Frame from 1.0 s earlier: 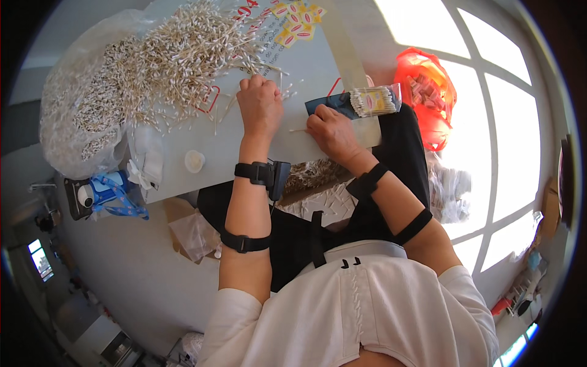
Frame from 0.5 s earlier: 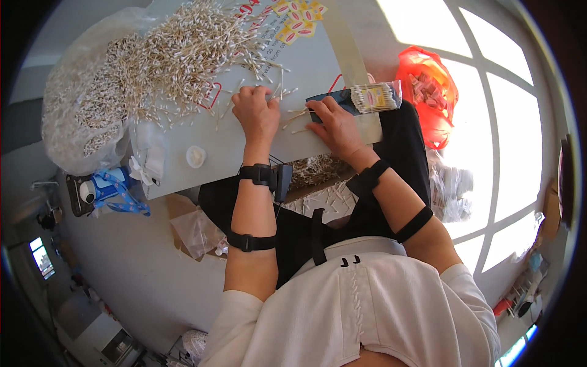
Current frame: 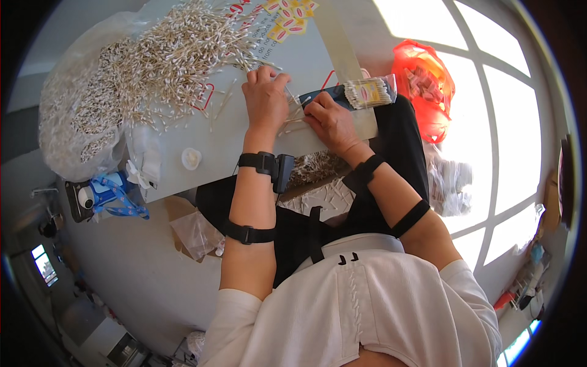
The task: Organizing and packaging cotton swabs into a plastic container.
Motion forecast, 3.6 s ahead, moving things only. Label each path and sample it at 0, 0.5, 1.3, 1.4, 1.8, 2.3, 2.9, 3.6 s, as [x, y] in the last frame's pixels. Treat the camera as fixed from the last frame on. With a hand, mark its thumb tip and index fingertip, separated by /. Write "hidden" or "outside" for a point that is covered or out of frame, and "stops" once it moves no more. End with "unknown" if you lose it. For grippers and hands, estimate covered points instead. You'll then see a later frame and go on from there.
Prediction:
small bunch of cotton swabs: [294, 117] [288, 111] [290, 114] [290, 114] [293, 113] [295, 110] [293, 109] [304, 104]
left hand: [282, 91]/[284, 85] [262, 99]/[258, 100] [267, 103]/[271, 97] [270, 107]/[273, 101] [280, 100]/[278, 92] [272, 86]/[269, 76] [267, 101]/[255, 88] [299, 125]/[299, 118]
right hand: [307, 118]/[310, 114] [306, 113]/[306, 105] [299, 100]/[299, 99] [300, 101]/[301, 100] [305, 99]/[304, 96] [317, 96]/[314, 85] [309, 94]/[306, 79] [323, 89]/[317, 81]

